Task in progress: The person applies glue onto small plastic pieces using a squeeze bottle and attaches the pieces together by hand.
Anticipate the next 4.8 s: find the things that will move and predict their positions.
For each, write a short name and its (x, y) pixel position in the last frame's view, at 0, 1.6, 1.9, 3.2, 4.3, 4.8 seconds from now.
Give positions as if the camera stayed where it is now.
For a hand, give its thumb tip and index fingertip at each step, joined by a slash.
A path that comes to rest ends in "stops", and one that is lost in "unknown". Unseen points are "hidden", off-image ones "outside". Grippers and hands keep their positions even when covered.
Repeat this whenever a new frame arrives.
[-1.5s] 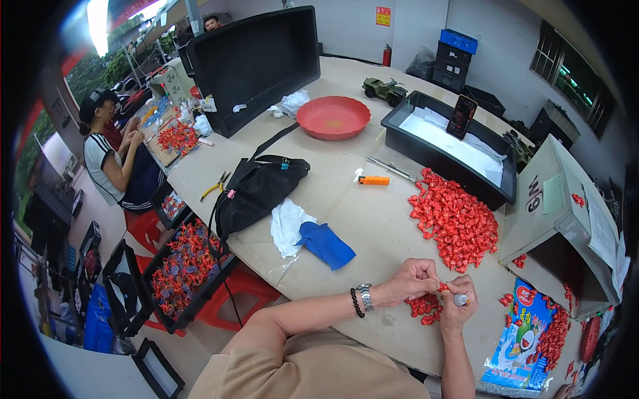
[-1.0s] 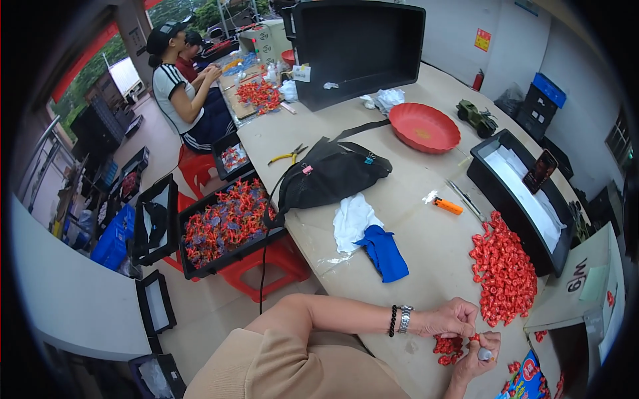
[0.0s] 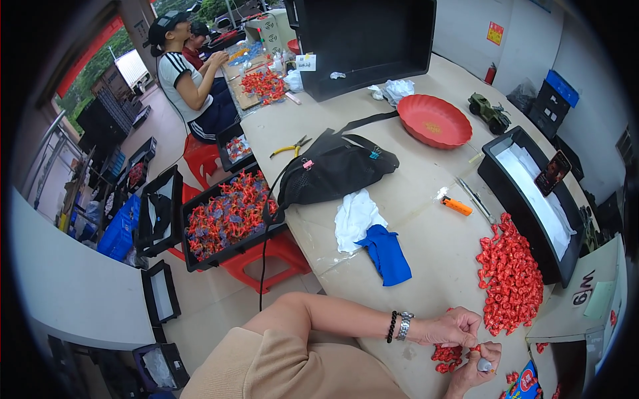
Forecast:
white squeeze glue bottle: (484, 365) (485, 364) (486, 363) (465, 351) (481, 367) (477, 350)
joined red plastic piece: (476, 348) (477, 348) (478, 347) (461, 335) (475, 348) (469, 330)
right hand: (474, 346)/(479, 351) (474, 347)/(482, 352) (475, 346)/(482, 351) (461, 341)/(467, 343) (471, 346)/(476, 352) (471, 336)/(477, 335)

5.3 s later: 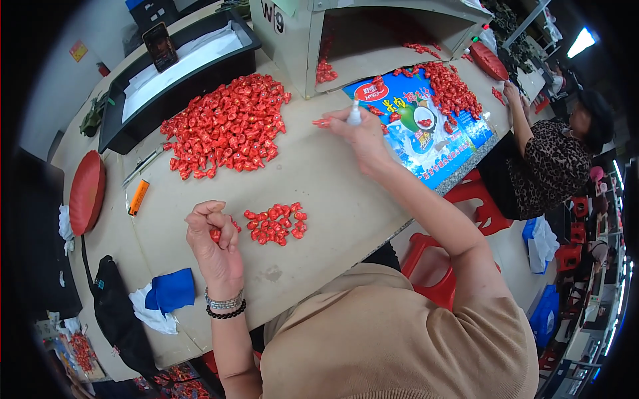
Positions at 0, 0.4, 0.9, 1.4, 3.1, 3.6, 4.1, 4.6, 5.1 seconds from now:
white squeeze glue bottle: (354, 117) (397, 93) (366, 93) (270, 151) (249, 183) (249, 184) (251, 185) (268, 161) (266, 168)
joined red plastic piece: (321, 122) (372, 95) hidden hidden hidden hidden hidden hidden hidden
tapered red plastic piece: (216, 234) (216, 213) (230, 199) (230, 196) (232, 204) (233, 204) (232, 204) (222, 198) (217, 201)
left hand: (187, 217)/(219, 204) (202, 210)/(207, 195) (215, 199)/(232, 181) (218, 199)/(231, 178) (223, 205)/(230, 202) (225, 206)/(231, 204) (222, 204)/(228, 201) (207, 203)/(223, 195) (198, 203)/(223, 201)
right hand: (332, 122)/(332, 117) (379, 95)/(380, 92) (342, 98)/(340, 89) (266, 173)/(257, 138) (243, 213)/(236, 176) (242, 214)/(233, 176) (245, 210)/(236, 175) (267, 169)/(253, 154) (267, 181)/(262, 161)

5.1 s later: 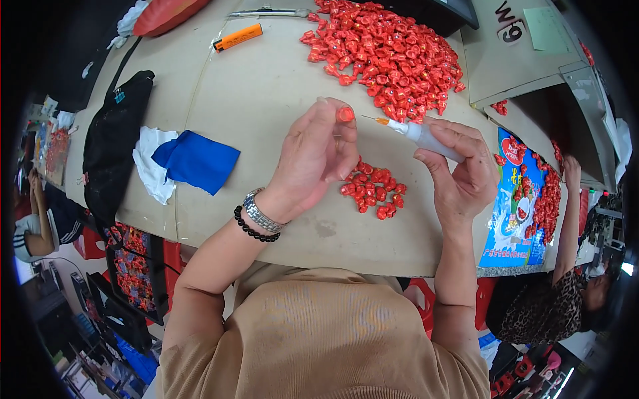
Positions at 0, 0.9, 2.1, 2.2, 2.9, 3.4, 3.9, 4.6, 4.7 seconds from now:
left hand: (323, 98)/(350, 121) (329, 101)/(352, 123) (351, 116)/(356, 106) (352, 116)/(357, 109) (352, 118)/(351, 100) (348, 118)/(344, 98) (342, 115)/(339, 99) stops
right hand: (415, 148)/(436, 131) (413, 146)/(424, 129) (417, 147)/(434, 130) (417, 147)/(434, 130) (420, 146)/(436, 130) (421, 148)/(437, 131) (410, 151)/(423, 132) stops

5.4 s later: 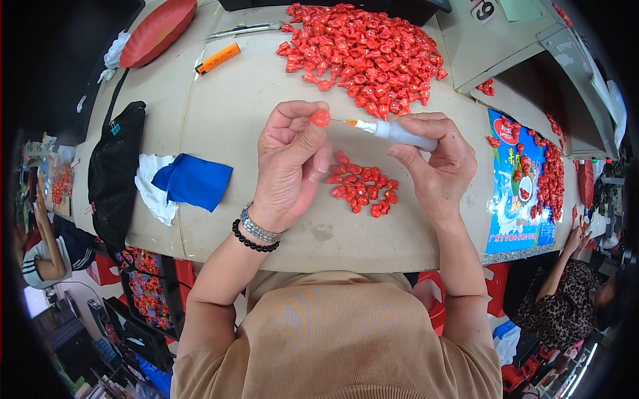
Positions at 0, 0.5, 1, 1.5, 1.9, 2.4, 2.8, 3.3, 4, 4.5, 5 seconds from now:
white squeeze glue bottle: (406, 135) (412, 131) (408, 134) (408, 135) (410, 136) (406, 135) (406, 135) (462, 114) (362, 158) (381, 151) (384, 151)
tapered red plastic piece: (321, 118) (322, 114) (324, 117) (323, 117) (327, 120) (336, 126) (335, 125) (316, 112) (276, 86) (312, 103) (294, 89)
left hand: (316, 125)/(314, 107) (312, 120)/(315, 108) (310, 115)/(320, 113) (306, 114)/(322, 113) (313, 118)/(327, 115) (323, 122)/(334, 119) (321, 122)/(333, 119) (302, 112)/(315, 109) (257, 88)/(279, 91) (295, 105)/(315, 103) (274, 90)/(296, 96)
right hand: (393, 145)/(404, 126) (394, 143)/(410, 119) (390, 146)/(406, 120) (390, 146)/(406, 121) (391, 148)/(408, 122) (394, 145)/(405, 127) (396, 145)/(405, 126) (433, 109)/(440, 93) (349, 159)/(346, 145) (371, 162)/(372, 149) (374, 157)/(363, 144)

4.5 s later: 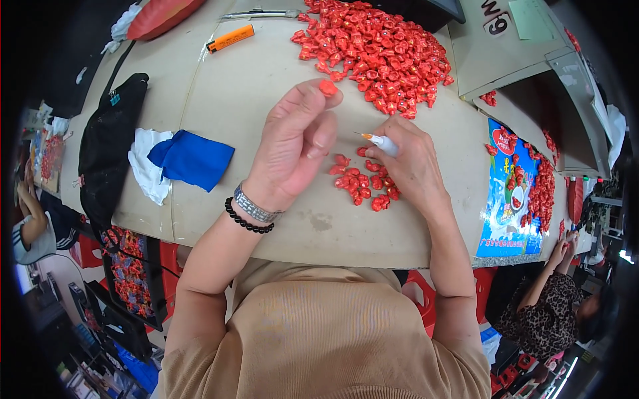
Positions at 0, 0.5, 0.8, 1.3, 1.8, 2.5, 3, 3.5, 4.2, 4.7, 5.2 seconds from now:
white squeeze glue bottle: (385, 145) (389, 145) (387, 140) (425, 133) (435, 137) (421, 141) (414, 145) (431, 156) (434, 147) (515, 130) (509, 141)
tapered red plastic piece: (327, 88) (310, 72) (317, 77) (365, 120) (375, 134) (375, 143) (369, 139) (394, 145) (398, 138) hidden hidden
rounded red plastic piece: (362, 152) (362, 150) (364, 141) (383, 131) (394, 133) (383, 141) (377, 138) (400, 144) (404, 137) hidden hidden
left hand: (310, 87)/(330, 88) (290, 70)/(311, 79) (297, 75)/(318, 84) (349, 115)/(361, 118) (367, 132)/(371, 130) (369, 144)/(369, 143) (365, 141)/(363, 143) (386, 151)/(377, 157) (389, 143)/(376, 149) (331, 99)/(322, 84) (325, 90)/(310, 66)
right hand: (374, 155)/(377, 142) (378, 150)/(369, 136) (375, 148)/(366, 135) (388, 130)/(388, 123) (395, 134)/(399, 123) (383, 136)/(387, 137) (379, 139)/(384, 137) (397, 148)/(411, 150) (404, 142)/(412, 141) (496, 118)/(498, 123) (501, 143)/(509, 143)

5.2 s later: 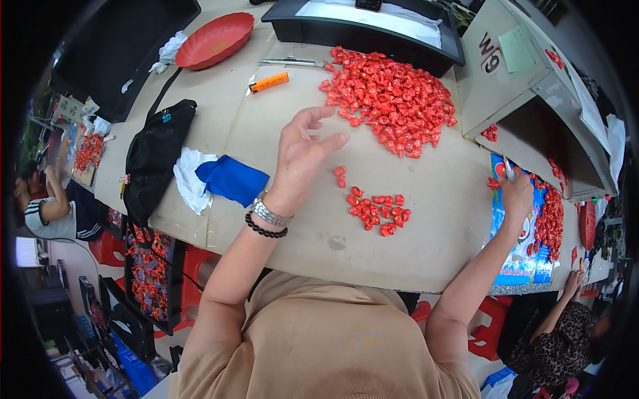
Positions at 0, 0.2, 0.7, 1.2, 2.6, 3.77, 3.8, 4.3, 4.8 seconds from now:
white squeeze glue bottle: (510, 174) (515, 169) (496, 154) (486, 154) (464, 151) (429, 144) (429, 145) (445, 146) (451, 157)
handful of red plastic pieces: hidden hidden hidden (349, 121) (322, 107) (338, 157) (338, 158) (342, 169) (350, 179)
left hand: (342, 135)/(332, 114) (348, 133)/(324, 90) (365, 128)/(340, 91) (356, 128)/(343, 110) (330, 76)/(321, 92) (337, 117)/(363, 122) (337, 118)/(363, 123) (345, 126)/(367, 130) (362, 144)/(379, 142)
right hand: (502, 176)/(510, 176) (507, 171)/(513, 170) (489, 153)/(496, 149) (480, 154)/(487, 147) (458, 150)/(463, 145) (422, 147)/(429, 130) (424, 148)/(431, 132) (449, 144)/(455, 134) (457, 156)/(465, 146)

